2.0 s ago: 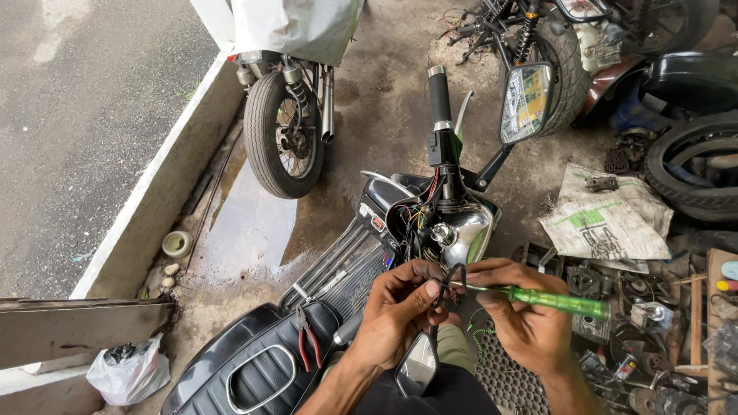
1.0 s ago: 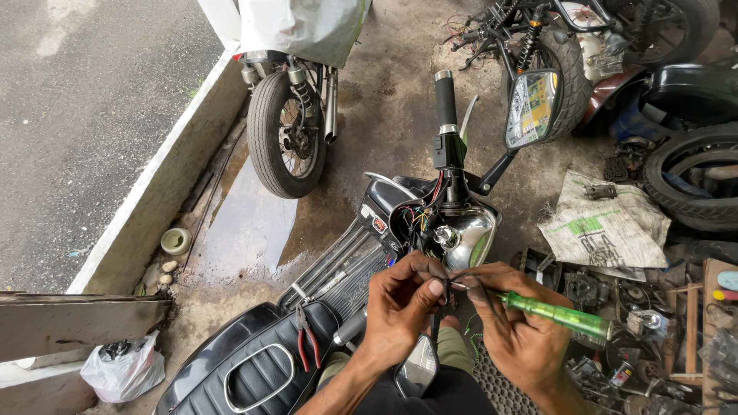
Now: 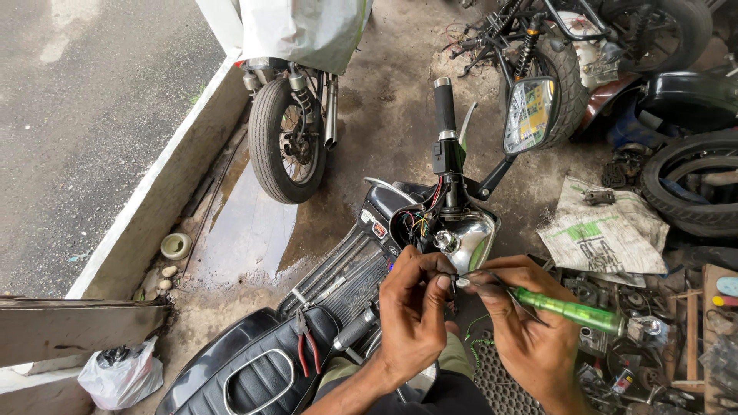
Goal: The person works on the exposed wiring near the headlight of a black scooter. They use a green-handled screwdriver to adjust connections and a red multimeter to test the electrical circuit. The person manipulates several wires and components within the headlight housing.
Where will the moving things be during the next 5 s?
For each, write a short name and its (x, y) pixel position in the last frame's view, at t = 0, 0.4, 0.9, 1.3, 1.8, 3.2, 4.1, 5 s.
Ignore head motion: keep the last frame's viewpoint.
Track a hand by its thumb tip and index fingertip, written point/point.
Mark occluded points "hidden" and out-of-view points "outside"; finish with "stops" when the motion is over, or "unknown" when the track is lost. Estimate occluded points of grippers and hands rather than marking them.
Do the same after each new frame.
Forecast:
green-handled tester screwdriver: (547, 304) (540, 304) (538, 286) (538, 311) hidden hidden hidden hidden
thin black wire lead: (473, 274) (476, 277) (474, 276) (481, 293) (461, 268) (474, 266) (474, 253) (456, 288)
left hand: (446, 272)/(455, 281) (447, 278)/(452, 278) (446, 278)/(449, 283) (453, 290)/(454, 291) (426, 274)/(426, 275) (444, 287)/(447, 289) (441, 288)/(448, 286) (440, 281)/(446, 283)
right hand: (482, 283)/(476, 281) (479, 287)/(474, 283) (474, 287)/(470, 281) (504, 329)/(474, 318) unknown

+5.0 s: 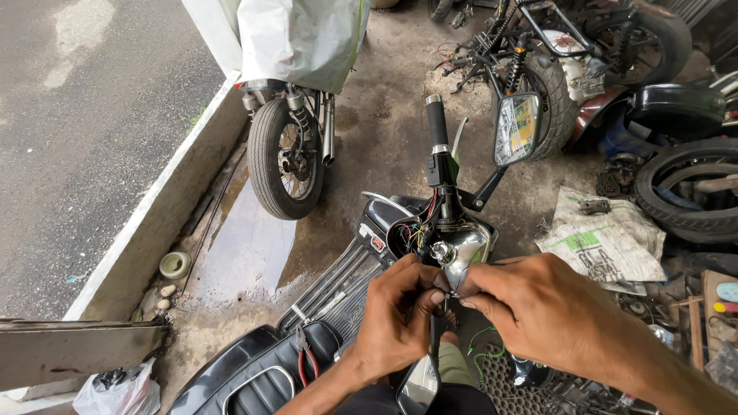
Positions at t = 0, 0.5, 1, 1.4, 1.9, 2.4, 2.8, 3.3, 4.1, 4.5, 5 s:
green-handled tester screwdriver: hidden hidden hidden hidden (511, 292) (526, 337) (525, 322) (594, 322) (485, 352) (513, 351) (519, 367)
thin black wire lead: (452, 295) (452, 289) (451, 283) (456, 274) (480, 259) (479, 256) (444, 285) (458, 291) (451, 249) (460, 281) (485, 294)
left hand: (436, 289)/(442, 290) (445, 284)/(446, 291) (433, 279)/(439, 281) (438, 284)/(440, 287) (448, 312)/(446, 300) (462, 312)/(466, 294) (441, 288)/(448, 269) (458, 294)/(459, 271) (446, 282)/(455, 255) (463, 295)/(457, 262) (481, 303)/(478, 277)
right hand: (471, 308)/(473, 303) (470, 305)/(473, 290) (463, 303)/(468, 298) (465, 299)/(462, 270) (464, 293)/(461, 301) (481, 281)/(466, 282) (521, 282)/(509, 258) (533, 315)/(500, 306) (453, 311)/(459, 300) (474, 306)/(483, 293) (492, 321)/(500, 313)

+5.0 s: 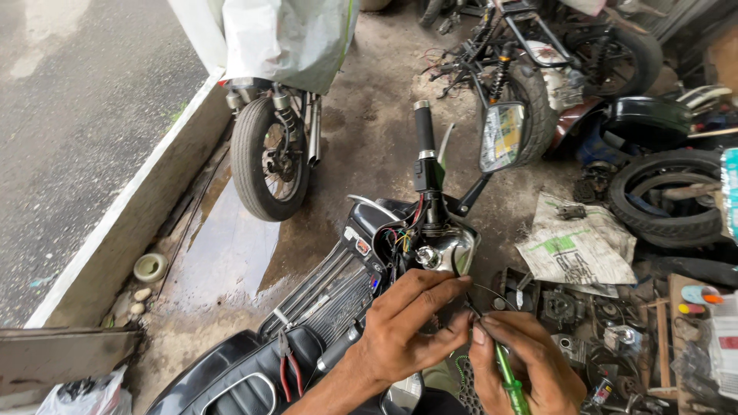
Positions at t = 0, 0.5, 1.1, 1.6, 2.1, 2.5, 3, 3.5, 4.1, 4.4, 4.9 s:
green-handled tester screwdriver: (507, 376) outside (688, 414) (666, 414) (636, 370) (619, 337) (602, 323) (572, 338) (559, 347) (555, 352) (555, 344)
thin black wire lead: (475, 302) (522, 276) (544, 297) (532, 298) (520, 300) (517, 292) (522, 281) (506, 298) (490, 303) stops
left hand: (471, 312)/(469, 286) (503, 316)/(518, 307) (521, 341)/(541, 338) (508, 340)/(529, 336) (498, 330)/(521, 334) (496, 321)/(515, 324) (491, 321)/(504, 286) (480, 314)/(495, 273) (462, 304)/(471, 265) (451, 302)/(470, 266) (443, 296)/(478, 277)
right hand: (481, 329)/(489, 321) (611, 374)/(567, 363) (668, 372)/(581, 371) (643, 367)/(579, 370) (566, 319)/(536, 348) (552, 298)/(525, 332) (544, 290)/(523, 305) (503, 312)/(497, 327) (499, 310)/(474, 325) (497, 314)/(471, 317) (497, 312)/(473, 315)

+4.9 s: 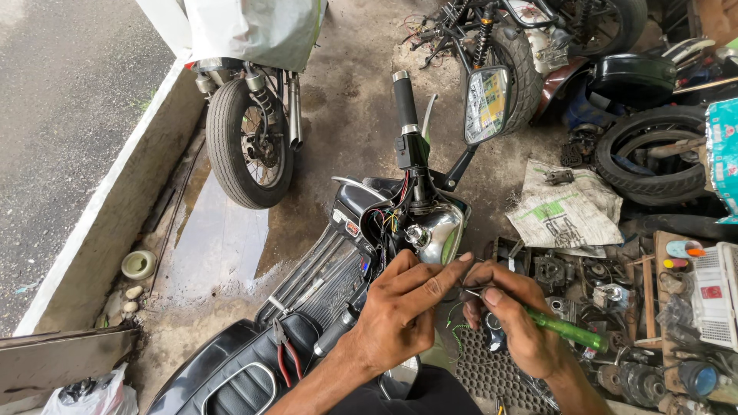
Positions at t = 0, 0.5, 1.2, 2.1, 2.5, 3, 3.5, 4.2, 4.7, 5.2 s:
green-handled tester screwdriver: (544, 320) (548, 320) (594, 312) (467, 286) (470, 280) (476, 279) (477, 276) (482, 274) (490, 267) (496, 279)
thin black wire lead: (473, 286) (479, 283) (503, 268) (496, 258) (502, 250) (507, 252) (499, 254) (499, 260) (511, 267) (486, 245)
metal LED headlight bulb with red ring: (416, 235) (416, 235) (416, 235) (414, 234) (418, 234) (416, 236) (410, 236) (400, 241) (420, 245) (431, 266)
left hand: (428, 281)/(463, 259) (445, 284)/(469, 262) (404, 248)/(403, 224) (400, 244)/(403, 230) (408, 240)/(408, 227) (405, 242)/(404, 227) (394, 243)/(398, 231) (384, 246)/(384, 233) (398, 251)/(397, 241) (401, 267)/(400, 251)
right hand: (485, 292)/(460, 296) (493, 290)/(467, 291) (528, 279)/(507, 265) (453, 295)/(442, 292) (454, 291)/(447, 292) (458, 288)/(449, 290) (457, 285)/(448, 288) (459, 283)/(451, 284) (454, 280)/(451, 267) (445, 295)/(443, 264)

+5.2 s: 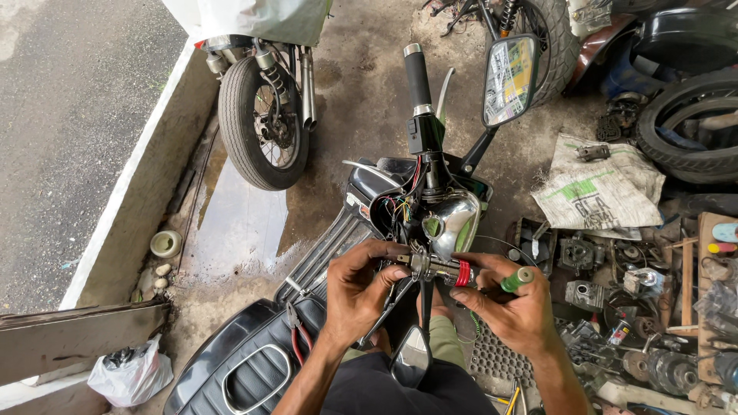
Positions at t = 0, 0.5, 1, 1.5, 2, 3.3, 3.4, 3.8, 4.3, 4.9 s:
green-handled tester screwdriver: (514, 281) (514, 290) (518, 320) (497, 316) (458, 350) (437, 336) (441, 335) (439, 331) (447, 335) (462, 321)
thin black wire lead: (505, 243) (514, 254) (509, 260) (499, 262) (487, 266) (493, 267) (495, 270) (492, 266) (495, 268) (499, 269)
metal LED headlight bulb with red ring: (441, 270) (445, 285) (449, 291) (435, 292) (419, 313) (418, 302) (420, 302) (424, 298) (428, 307) (421, 305)
left hand: (406, 271)/(407, 252) (413, 291)/(416, 272) (415, 296)/(414, 279) (418, 327)/(424, 278) (396, 326)/(411, 298) (392, 331)/(413, 287) (405, 329)/(419, 286) (420, 314)/(418, 277) (411, 308)/(418, 285) (419, 321)/(411, 296)
right hand: (457, 297)/(456, 263) (471, 308)/(466, 287) (471, 315)/(478, 276) (458, 315)/(467, 280) (435, 340)/(442, 296) (422, 318)/(431, 281) (427, 321)/(439, 280) (426, 326)/(441, 283) (431, 326)/(439, 304) (433, 327)/(441, 295)

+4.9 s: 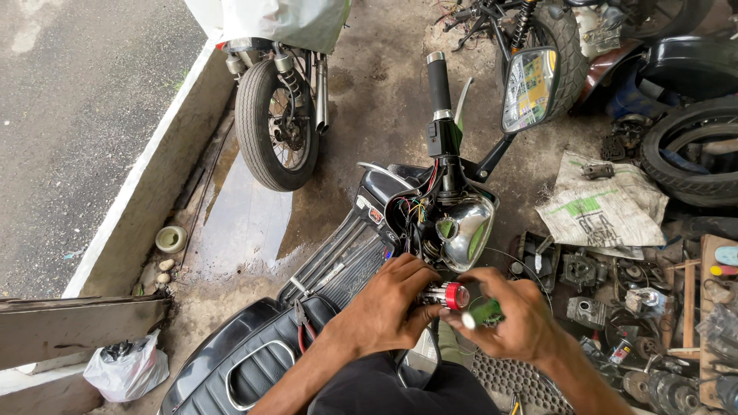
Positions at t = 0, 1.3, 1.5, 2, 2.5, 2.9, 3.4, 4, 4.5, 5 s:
green-handled tester screwdriver: (483, 314) (476, 327) (465, 330) (472, 320) (479, 296) (476, 309) (473, 318) (481, 302) (489, 287) (491, 274)
thin black wire lead: (521, 264) (528, 262) (526, 260) (529, 263) (538, 266) (518, 256) (520, 256) (540, 263) (546, 268) (550, 266)
metal LED headlight bulb with red ring: (444, 295) (459, 293) (452, 300) (457, 288) (463, 277) (457, 286) (459, 284) (465, 277) stops
left hand: (445, 308)/(435, 285) (442, 291)/(450, 267) (452, 308)/(455, 278) (446, 296)/(459, 271) (447, 280)/(456, 256) (448, 296)/(456, 268) (452, 292)/(461, 266) (458, 286)/(461, 258) (453, 280)/(461, 258) (452, 278)/(459, 256)
right hand: (455, 318)/(461, 288) (465, 322)/(470, 299) (465, 339)/(471, 291) (455, 310)/(469, 291) (459, 292)/(468, 286) (470, 311)/(470, 275) (456, 312)/(470, 278) (463, 298)/(470, 279) (470, 288)/(472, 289) (473, 275)/(474, 299)

